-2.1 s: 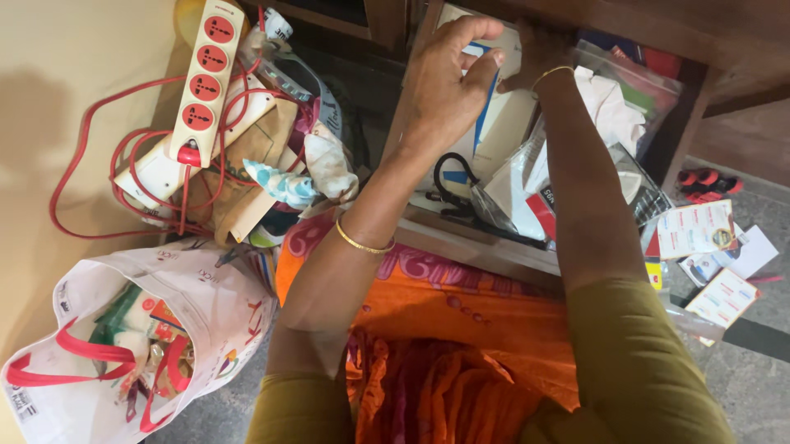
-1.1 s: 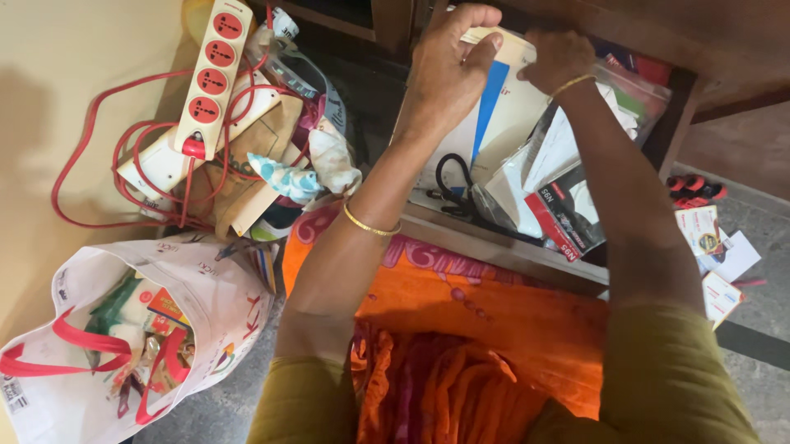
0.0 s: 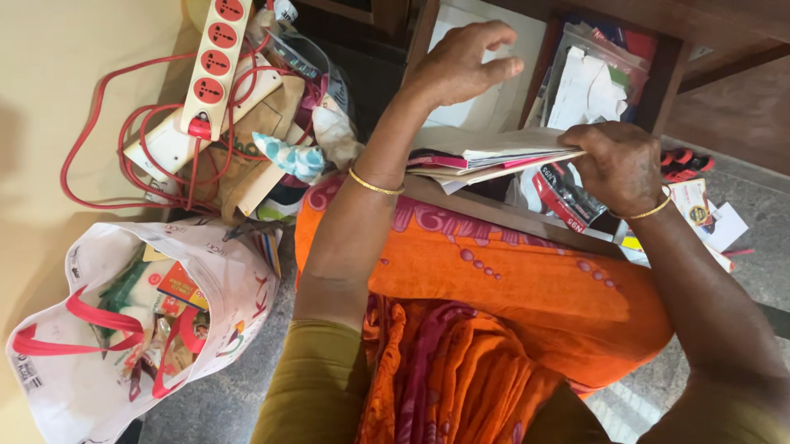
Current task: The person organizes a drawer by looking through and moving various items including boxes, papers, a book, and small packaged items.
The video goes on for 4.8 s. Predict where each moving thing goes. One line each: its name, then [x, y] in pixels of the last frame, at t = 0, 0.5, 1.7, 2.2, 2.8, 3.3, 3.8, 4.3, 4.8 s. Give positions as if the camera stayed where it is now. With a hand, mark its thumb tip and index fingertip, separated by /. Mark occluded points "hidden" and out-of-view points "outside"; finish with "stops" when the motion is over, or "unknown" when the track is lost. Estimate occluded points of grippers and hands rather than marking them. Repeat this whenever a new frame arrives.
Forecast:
cream Souvenir booklets: [494, 148] [583, 117] [486, 52] [493, 59] [502, 68] [505, 80] [504, 76] [503, 73] [499, 72]
blue card with white envelopes: [466, 129] [464, 126] [423, 162] [449, 122] [650, 136] [581, 165] [530, 150] stops
N95 mask packets: [562, 195] [562, 195] [562, 195] [562, 195] [562, 195] [562, 195] [562, 195] [527, 180] [499, 187]
pink birthday banner and white papers: [488, 162] [591, 85] hidden hidden hidden hidden hidden hidden hidden
left hand: [517, 68]/[508, 41] [538, 94]/[514, 115] [398, 4]/outside unknown
right hand: [571, 149]/[569, 142] [638, 128]/[656, 122] [489, 177]/[462, 130] [461, 128]/[454, 111] [655, 139]/[669, 125] [570, 183]/[573, 122] [523, 181]/[493, 160] [526, 153]/[512, 155] [473, 167]/[466, 167]

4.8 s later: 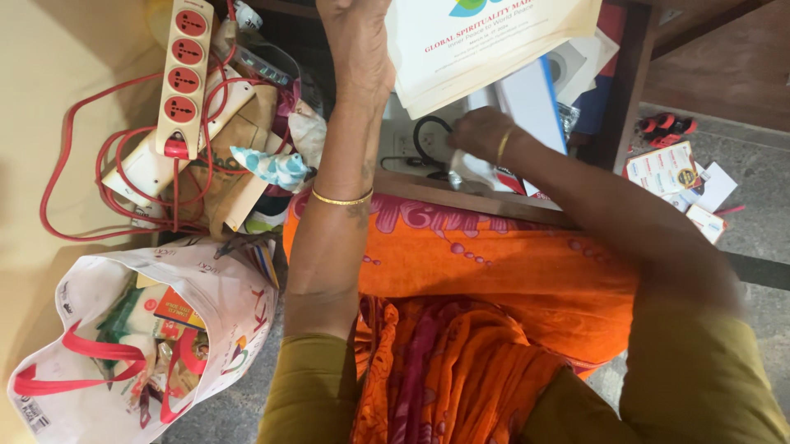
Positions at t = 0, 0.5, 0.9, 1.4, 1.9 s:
blue card with white envelopes: [533, 113] [533, 113] [533, 113] [533, 113] [473, 131]
white leaflet with grey speaker picture: [580, 64] [580, 64] [570, 60] [549, 55] [503, 77]
right hand: [465, 144]/[459, 145] [443, 140]/[421, 127] [564, 85]/[629, 42] [527, 91]/[550, 57] [476, 119]/[513, 76]

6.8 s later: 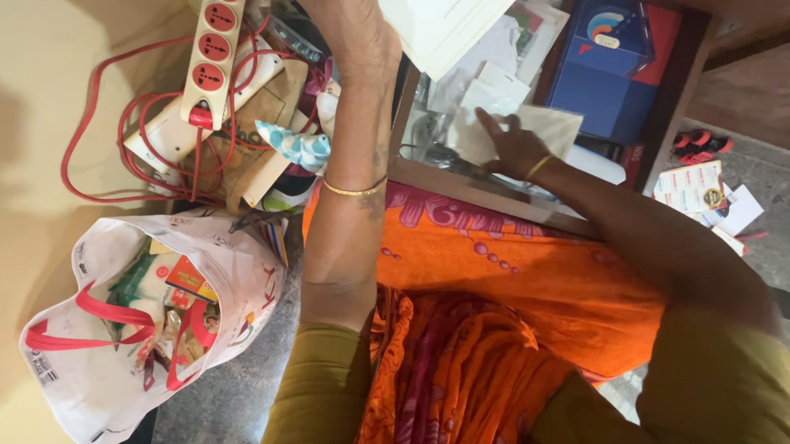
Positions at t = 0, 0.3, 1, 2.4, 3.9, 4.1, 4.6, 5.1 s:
cream Souvenir booklets: hidden [439, 20] [456, 0] [463, 7] [625, 135] [647, 163] [781, 326] [628, 290]
clear zip bag with green and white papers: [512, 47] [512, 47] [509, 51] [485, 62] stops
flat translucent white packet: [518, 133] [510, 125] [493, 130] [486, 157] [484, 173] stops
right hand: [477, 174]/[480, 107] [477, 108]/[485, 104] [514, 74]/[546, 38] [467, 118]/[479, 109] [660, 168]/[693, 131] [714, 176]/[750, 161] outside [622, 330]/[642, 338]

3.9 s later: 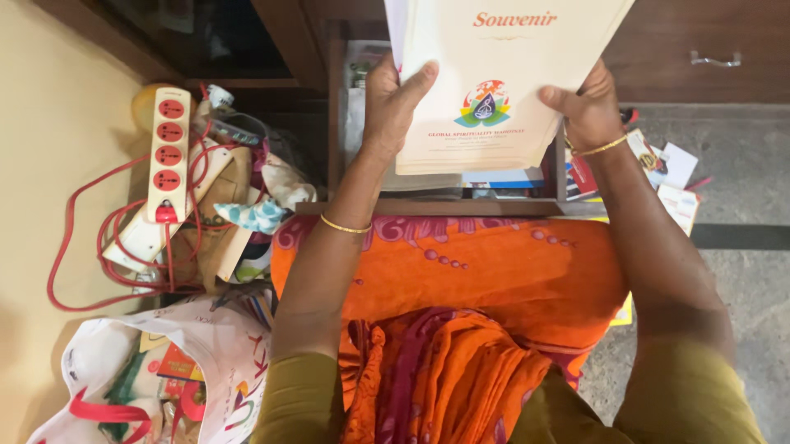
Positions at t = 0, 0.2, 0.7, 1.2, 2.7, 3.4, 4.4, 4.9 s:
cream Souvenir booklets: [494, 76] [524, 93] [747, 204] [615, 228] [613, 238] [620, 238] [622, 247] [623, 234]
pink birthday banner and white papers: [395, 31] [404, 39] hidden hidden [660, 209] [660, 209] [624, 198] [626, 222]
left hand: [433, 68]/[433, 53] [455, 80]/[452, 57] [458, 110]/[461, 93] [464, 123]/[468, 108] [451, 129]/[455, 115] stops
right hand: [539, 93]/[551, 53] [587, 83]/[608, 59] outside [624, 268]/[647, 270] [562, 208]/[597, 220] [581, 204]/[606, 220] [579, 213]/[605, 217] [604, 231]/[615, 239]

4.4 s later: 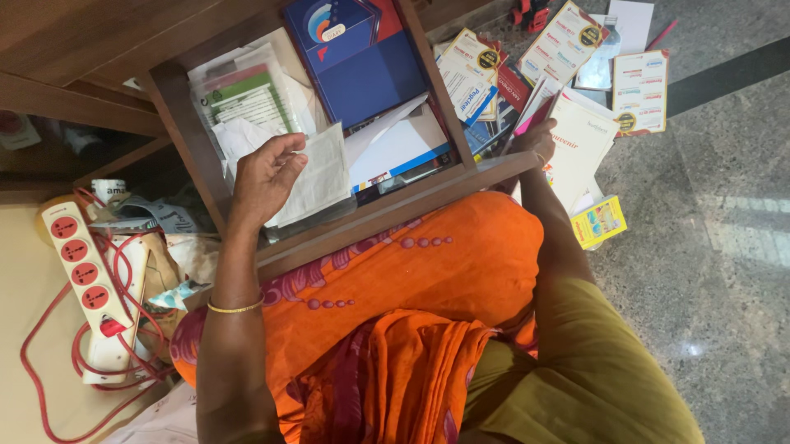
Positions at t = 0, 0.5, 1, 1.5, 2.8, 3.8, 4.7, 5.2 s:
cream Souvenir booklets: [574, 148] [570, 134] [582, 146] [575, 149] [557, 164] [562, 167] [581, 168] [589, 166]
pink birthday banner and white papers: [538, 109] [555, 99] stops
right hand: [518, 133]/[545, 125] [549, 140]/[566, 141] [572, 148]/[581, 149] [559, 152]/[565, 156] [547, 216]/[569, 226] [564, 209]/[559, 207] [591, 215]/[572, 205] [577, 204]/[569, 200]

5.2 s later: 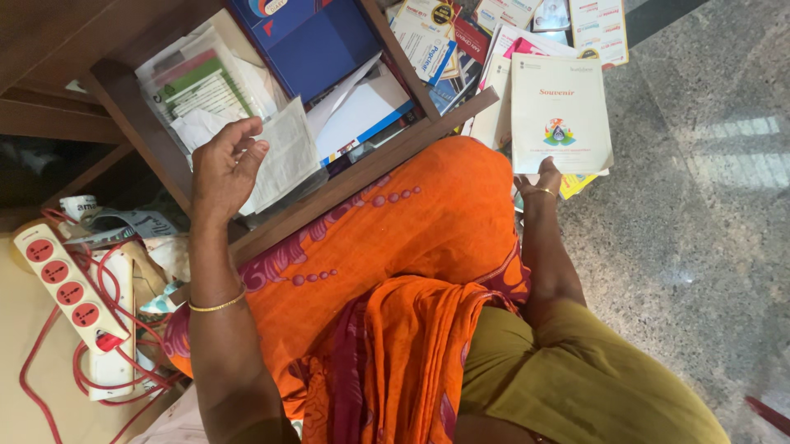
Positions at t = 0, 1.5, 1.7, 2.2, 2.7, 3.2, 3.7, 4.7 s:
cream Souvenir booklets: [559, 113] [167, 72] [158, 61] [160, 72] [171, 65] [177, 64] [277, 34] [246, 75]
left hand: [265, 142]/[256, 120] [164, 134]/[156, 96] [133, 129]/[127, 102] [118, 114]/[130, 97] [122, 101]/[135, 90] [125, 92]/[138, 82] [59, 71]/[56, 51] [3, 82]/outside
right hand: [552, 154]/[544, 151] [273, 145]/[257, 94] [265, 41]/outside [221, 43]/[190, 6] [225, 38]/[195, 11] [229, 23]/outside outside [246, 36]/[244, 21]

